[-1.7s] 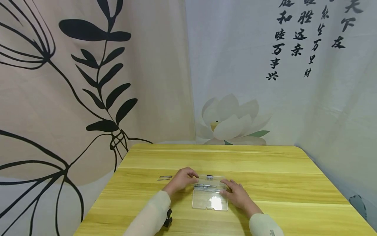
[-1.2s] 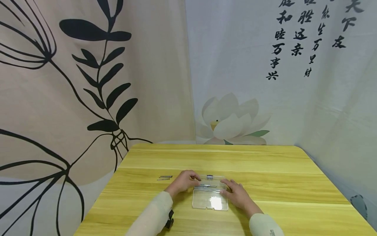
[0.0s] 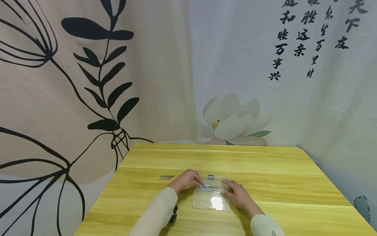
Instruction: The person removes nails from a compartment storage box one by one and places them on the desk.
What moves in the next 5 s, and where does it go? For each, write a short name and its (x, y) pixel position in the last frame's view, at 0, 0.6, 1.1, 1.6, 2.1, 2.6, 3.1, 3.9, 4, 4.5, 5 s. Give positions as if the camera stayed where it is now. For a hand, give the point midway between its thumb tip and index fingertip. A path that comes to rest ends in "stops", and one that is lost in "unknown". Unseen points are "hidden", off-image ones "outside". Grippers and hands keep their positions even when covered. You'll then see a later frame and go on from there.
silver nail: hidden (206, 186) (206, 185) (204, 179) (194, 172) (187, 173) (179, 173) (166, 176) (166, 177) (166, 179) (165, 182)
left hand: (199, 186) (198, 186) (199, 185) (197, 180) (188, 173) (180, 173) (173, 173) (159, 177) (158, 178) (159, 179) (160, 181)

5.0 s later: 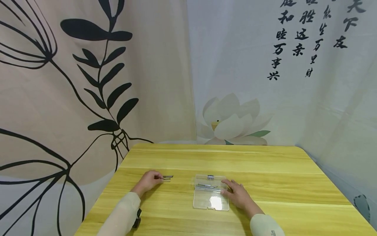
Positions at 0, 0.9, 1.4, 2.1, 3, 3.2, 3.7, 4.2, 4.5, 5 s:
left hand: (160, 181) (164, 175) (180, 175) (197, 180) (200, 182) (200, 184) (201, 185) stops

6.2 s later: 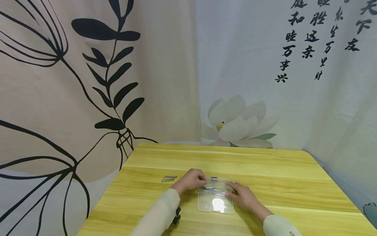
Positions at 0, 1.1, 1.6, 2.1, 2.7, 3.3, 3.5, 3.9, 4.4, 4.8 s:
silver nail: (210, 184) (193, 175) (186, 176) (175, 176) (168, 179) (166, 182) stops
left hand: (203, 183) (187, 175) (179, 175) (168, 177) (160, 179) (160, 181) (161, 182) (161, 182) (161, 180) (168, 175)

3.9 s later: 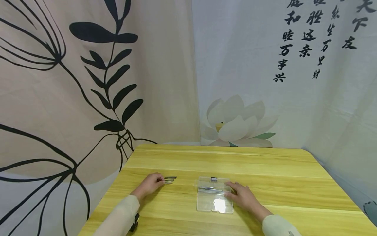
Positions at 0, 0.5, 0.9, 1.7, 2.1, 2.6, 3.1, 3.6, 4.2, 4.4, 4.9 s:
silver nail: hidden hidden hidden hidden hidden hidden (212, 188) (211, 187) (207, 177) (202, 175) (190, 173)
left hand: (161, 182) (161, 181) (167, 176) (197, 178) (204, 185) (205, 188) (205, 188) (205, 188) (201, 179) (196, 177) (184, 173)

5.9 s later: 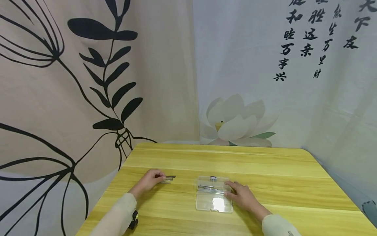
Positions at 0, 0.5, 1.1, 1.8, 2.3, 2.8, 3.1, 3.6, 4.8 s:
silver nail: (168, 178) (166, 183) stops
left hand: (162, 178) (161, 184) (161, 185) (163, 180) (178, 175) (197, 176) (202, 179) (204, 183) (204, 187)

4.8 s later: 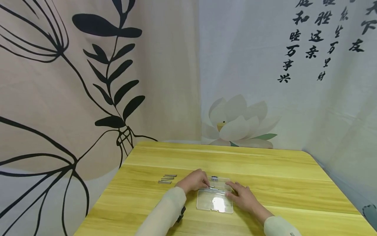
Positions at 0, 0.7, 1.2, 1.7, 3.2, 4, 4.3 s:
silver nail: (212, 187) (211, 187) (210, 186) (207, 176) (168, 179) (164, 184) (164, 184)
left hand: (205, 187) (205, 187) (204, 185) (199, 178) (161, 180) (157, 184) (157, 182)

